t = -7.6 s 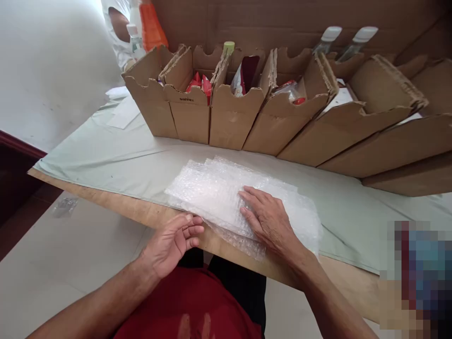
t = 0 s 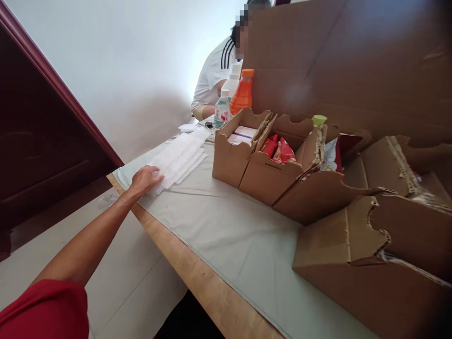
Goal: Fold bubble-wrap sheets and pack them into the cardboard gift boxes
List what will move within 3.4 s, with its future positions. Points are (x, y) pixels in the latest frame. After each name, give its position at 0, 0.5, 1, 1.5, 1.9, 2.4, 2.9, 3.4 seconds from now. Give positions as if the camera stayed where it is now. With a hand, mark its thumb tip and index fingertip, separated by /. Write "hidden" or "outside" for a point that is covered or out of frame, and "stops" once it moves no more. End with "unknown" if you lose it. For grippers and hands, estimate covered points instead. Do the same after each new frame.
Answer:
stack of bubble-wrap sheets: (173, 162) (173, 181) (173, 181) (173, 181) (173, 169) (167, 173) (164, 170) (176, 165)
long bubble-wrap sheet: hidden (175, 168) (174, 165) (258, 297) (286, 288) (298, 307) (283, 304) (287, 310)
left hand: (161, 174)/(159, 171) (179, 185)/(182, 185) (160, 145)/(166, 143) outside (166, 183)/(161, 167) (140, 195)/(144, 180) (171, 103)/(164, 99) (157, 166)/(152, 165)

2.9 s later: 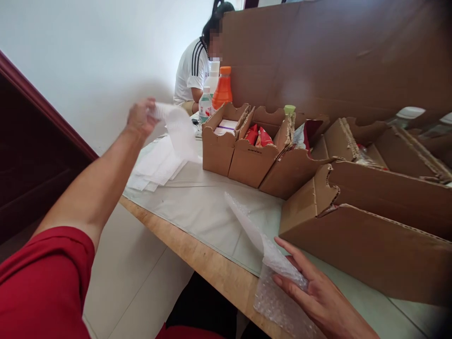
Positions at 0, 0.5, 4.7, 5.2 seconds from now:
stack of bubble-wrap sheets: (157, 166) (168, 159) (162, 153) (162, 153)
long bubble-wrap sheet: (273, 262) (276, 266) (146, 119) (145, 159)
left hand: (157, 100)/(150, 96) (150, 161)/(144, 161) (146, 119)/(148, 98) (149, 158)/(140, 144)

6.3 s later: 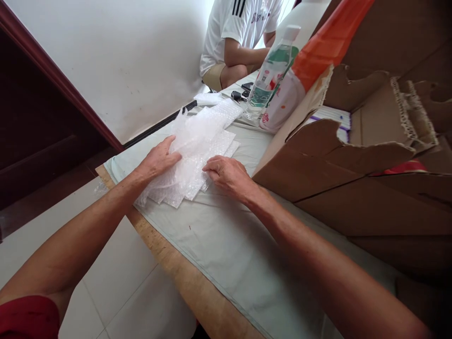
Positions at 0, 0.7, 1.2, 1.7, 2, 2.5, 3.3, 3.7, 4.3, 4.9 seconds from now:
stack of bubble-wrap sheets: (194, 158) (194, 158) (182, 168) stops
long bubble-wrap sheet: (185, 141) (190, 139) (193, 133) hidden hidden hidden hidden hidden hidden hidden
small bubble-wrap sheet: hidden hidden (204, 163) (327, 328) hidden outside outside outside outside outside
left hand: (185, 156)/(176, 136) (177, 160)/(173, 133) (180, 158)/(174, 132) (192, 234)/(201, 206) outside outside outside outside outside outside
right hand: (211, 171)/(202, 171) (220, 163)/(217, 165) (212, 144)/(209, 141) outside/(328, 284) unknown

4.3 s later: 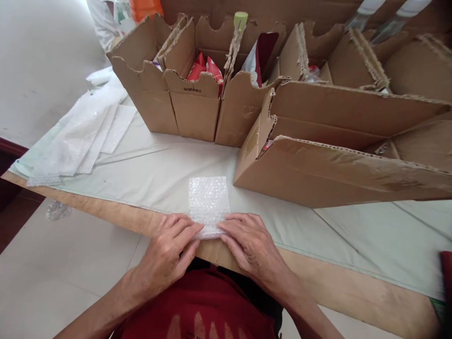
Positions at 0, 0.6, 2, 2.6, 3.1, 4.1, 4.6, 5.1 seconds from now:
cardboard box with red snack packets: (335, 146) (335, 146) (360, 165) (335, 159) (339, 162) (354, 225) (388, 277) hidden
small bubble-wrap sheet: (209, 205) (207, 194) outside (351, 158) (351, 158) (351, 158) (351, 158) hidden
left hand: (194, 234)/(204, 225) (193, 204)/(199, 194) (281, 175)/(308, 178) (285, 173)/(334, 129) (297, 182)/(269, 153) (272, 213)/(253, 188) (288, 232)/(272, 203) outside
right hand: (224, 228)/(216, 226) (222, 205)/(217, 196) outside (436, 160)/(395, 144) (366, 207)/(359, 187) (370, 293)/(449, 253) (366, 322)/outside unknown

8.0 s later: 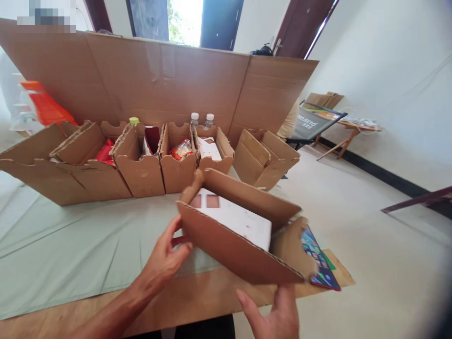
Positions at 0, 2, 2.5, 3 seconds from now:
cardboard box with white carton: (242, 229) (176, 183) stops
left hand: (191, 239)/(191, 213) outside outside outside

